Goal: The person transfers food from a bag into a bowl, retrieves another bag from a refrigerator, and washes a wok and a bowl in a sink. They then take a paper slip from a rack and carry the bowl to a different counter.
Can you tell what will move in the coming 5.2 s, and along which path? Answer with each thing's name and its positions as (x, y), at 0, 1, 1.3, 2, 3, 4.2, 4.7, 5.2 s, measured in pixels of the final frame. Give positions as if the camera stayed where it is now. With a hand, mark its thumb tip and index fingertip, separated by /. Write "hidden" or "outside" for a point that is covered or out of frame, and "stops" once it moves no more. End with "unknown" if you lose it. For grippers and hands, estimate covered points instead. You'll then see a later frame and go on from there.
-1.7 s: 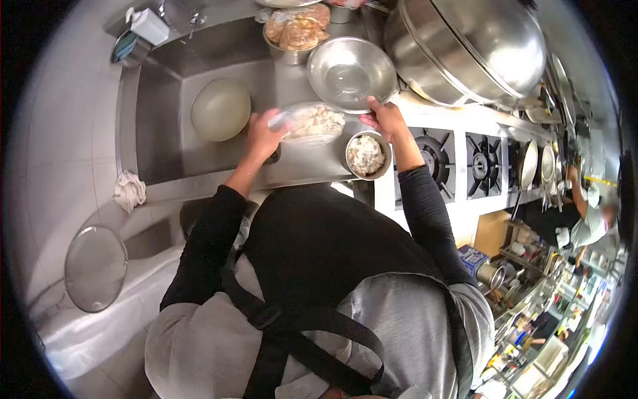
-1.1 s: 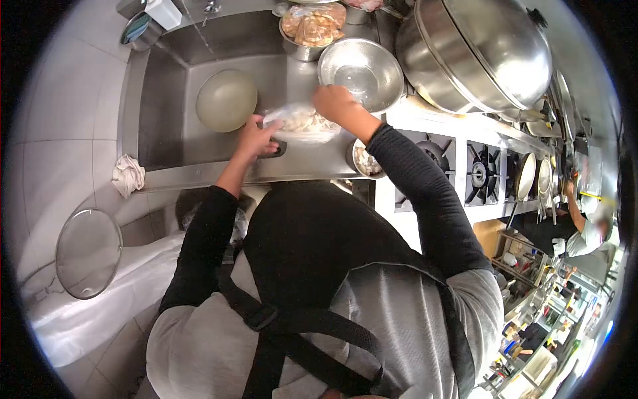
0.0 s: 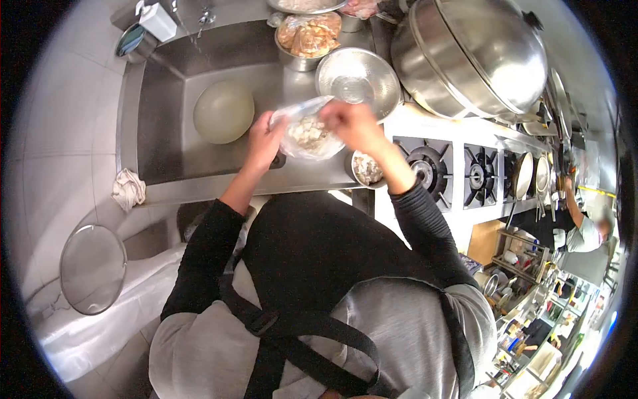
perforated steel colander bowl: (359, 83) (359, 83) (317, 72) (170, 66) (137, 122) (212, 81) (233, 75) (220, 99)
plain steel mixing bowl: hidden hidden hidden outside (257, 122) stops
left hand: (284, 117)/(284, 118) (299, 80)/(296, 82) unknown
right hand: (329, 120)/(327, 117) outside unknown

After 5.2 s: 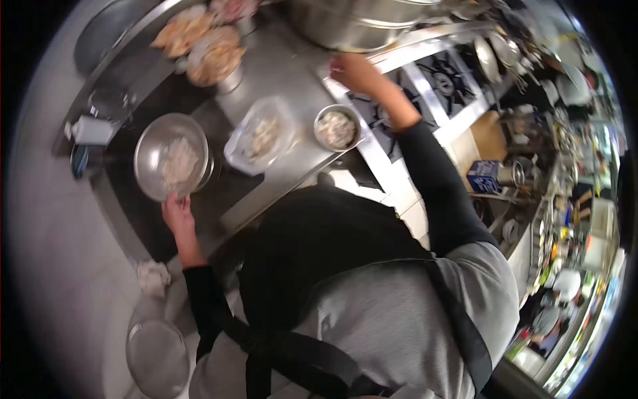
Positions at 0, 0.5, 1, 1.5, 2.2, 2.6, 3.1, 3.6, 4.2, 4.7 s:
perforated steel colander bowl: (171, 157) (148, 165) (114, 164) (210, 81) (300, 58) (296, 54) (295, 55) (288, 50) (258, 48) (153, 161)
small steel pot of white food pieces: (337, 129) (318, 110) (302, 97) (317, 100) (317, 100) (317, 100) (317, 100) (317, 100) (317, 100) (307, 94)
left hand: (173, 193)/(172, 191) (159, 202)/(156, 202) (129, 204)/(127, 203) (201, 127)/(196, 122) (275, 94)/(271, 82) (272, 94)/(267, 84) (270, 94)/(268, 89) (265, 92)/(262, 82) (243, 89)/(236, 75) (166, 205)/(162, 215)
right hand: (325, 79)/(330, 76) (338, 104)/(342, 105) (325, 95)/(331, 98) (296, 53)/(291, 49) (296, 87)/(295, 63) (295, 87)/(294, 68) (283, 38)/(289, 32) (281, 86)/(277, 82) (318, 98)/(312, 97) (324, 79)/(321, 75)

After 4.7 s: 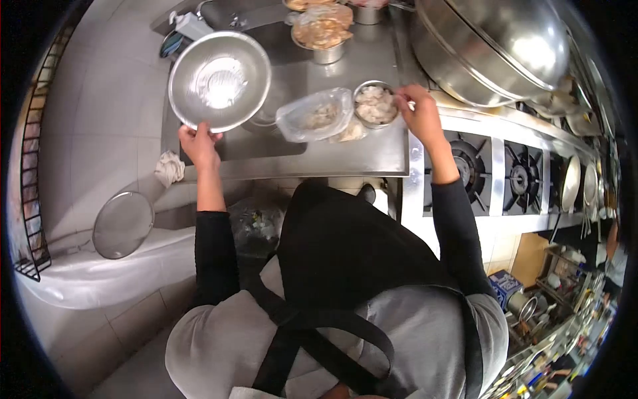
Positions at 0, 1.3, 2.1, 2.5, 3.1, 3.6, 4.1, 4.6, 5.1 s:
clear plastic bag of pale food pieces: (316, 115) (237, 66) (227, 62) (266, 69) (269, 103) (288, 120) (309, 119) (314, 121) (316, 157)
perforated steel colander bowl: (219, 82) (254, 103) stops
left hand: (207, 121)/(199, 126) (269, 73)/(268, 60) (236, 56)/(242, 57) (263, 65)/(268, 65) (280, 86)/(286, 84) (301, 113)/(303, 107) (315, 103)/(317, 103) (316, 119)/(318, 100) (299, 138)/(307, 128)
right hand: (399, 99)/(398, 94) (248, 53)/(241, 40) (283, 47)/(289, 40) (260, 100)/(266, 96) (285, 85)/(285, 93) (308, 118)/(310, 109) (323, 103)/(328, 105) (316, 104)/(320, 106) (392, 216)/(394, 213)

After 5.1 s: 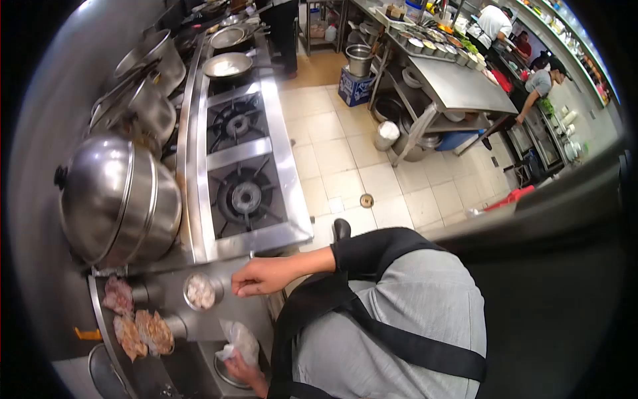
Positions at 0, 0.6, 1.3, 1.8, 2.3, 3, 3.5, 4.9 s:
clear plastic bag of pale food pieces: (239, 342) (283, 193) (377, 66) (371, 77) (373, 83) (406, 110) (413, 123) hidden
gray refrigerator door: (558, 279) (558, 279) (536, 246) (522, 229) (532, 206) (523, 74) (523, 74) (509, 124)
left hand: (236, 351)/(229, 345) (272, 199)/(283, 190) (370, 63)/(376, 64) (374, 74)/(376, 77) (377, 79)/(378, 84) (407, 81)/(420, 94) (404, 98)/(407, 101) (412, 132)/(422, 135)
right hand: (246, 296)/(247, 291) (429, 207)/(428, 206) (451, 172)/(459, 179) (431, 236)/(420, 252) (418, 200)/(414, 215) (406, 103)/(411, 121) (415, 124)/(416, 127) (332, 165)/(328, 165)

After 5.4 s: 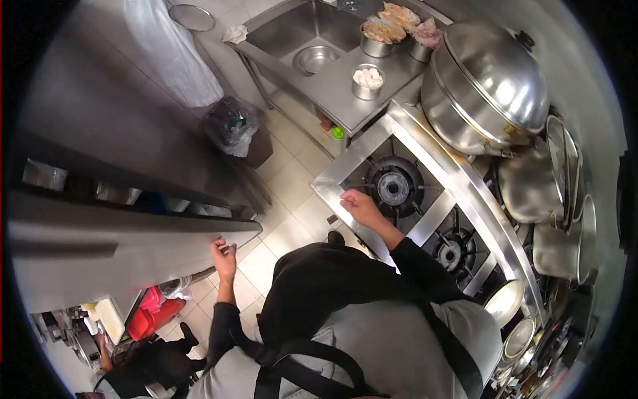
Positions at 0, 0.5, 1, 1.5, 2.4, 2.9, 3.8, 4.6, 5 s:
small steel pot of white food pieces: (367, 82) (367, 82) (349, 83) (174, 231) hidden hidden hidden hidden hidden
gray refrigerator door: (115, 254) (123, 236) (96, 250) (136, 372) (47, 320) (121, 228) hidden hidden hidden
left hand: (233, 245)/(223, 242) (172, 234)/(165, 234) (79, 269)/(71, 264) outside (123, 365)/(127, 362) (68, 206)/(64, 216) (359, 118)/(369, 104) (341, 14)/(337, 14) outside
right hand: (342, 203)/(342, 199) (362, 101)/(370, 96) (349, 95)/(357, 92) (185, 234)/(184, 224) (268, 236)/(267, 234) (345, 201)/(345, 195) (369, 165)/(371, 163) (348, 69)/(367, 67) (330, 19)/(331, 22)

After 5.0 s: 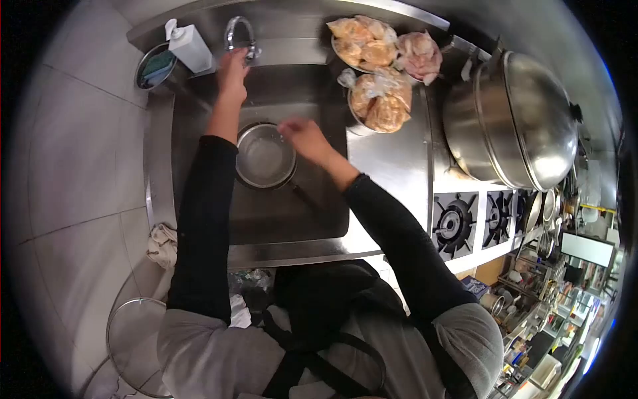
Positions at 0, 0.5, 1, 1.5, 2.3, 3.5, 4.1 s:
perforated steel colander bowl: (264, 156) (264, 156) (261, 152) (245, 144) (382, 172) (393, 194) (231, 116)
plain steel mixing bowl: hidden hidden hidden hidden (262, 156) (225, 125) (173, 198)
left hand: (252, 50)/(251, 47) (230, 99)/(232, 96) (244, 135)/(242, 129) (241, 111)/(240, 103) (252, 180)/(252, 178) (205, 136)/(200, 120) (182, 227)/(163, 225)
right hand: (283, 128)/(283, 126) (239, 97)/(241, 100) (214, 107)/(213, 107) (269, 154)/(268, 149) (409, 194)/(409, 188) (413, 222)/(411, 213) (262, 110)/(258, 103)

